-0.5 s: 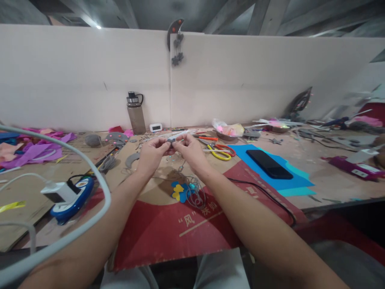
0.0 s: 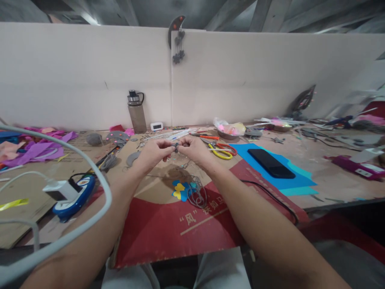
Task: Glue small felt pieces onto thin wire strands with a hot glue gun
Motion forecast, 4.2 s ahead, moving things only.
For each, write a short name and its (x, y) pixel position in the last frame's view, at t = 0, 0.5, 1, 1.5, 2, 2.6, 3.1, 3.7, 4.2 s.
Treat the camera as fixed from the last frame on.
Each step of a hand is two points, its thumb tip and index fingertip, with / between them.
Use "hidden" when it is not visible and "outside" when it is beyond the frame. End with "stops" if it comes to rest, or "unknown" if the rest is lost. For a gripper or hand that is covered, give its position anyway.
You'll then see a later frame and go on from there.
small gray felt piece: (176, 148) (170, 144) (170, 142) (171, 141) (173, 144) (176, 147) (173, 147) (168, 143) (171, 142)
left hand: (174, 149)/(176, 148) (170, 145)/(167, 145) (170, 143)/(168, 143) (171, 143)/(171, 142) (176, 146)/(174, 145) (175, 145)/(174, 149) (175, 147)/(173, 148) (168, 143)/(167, 144) (170, 143)/(170, 145)

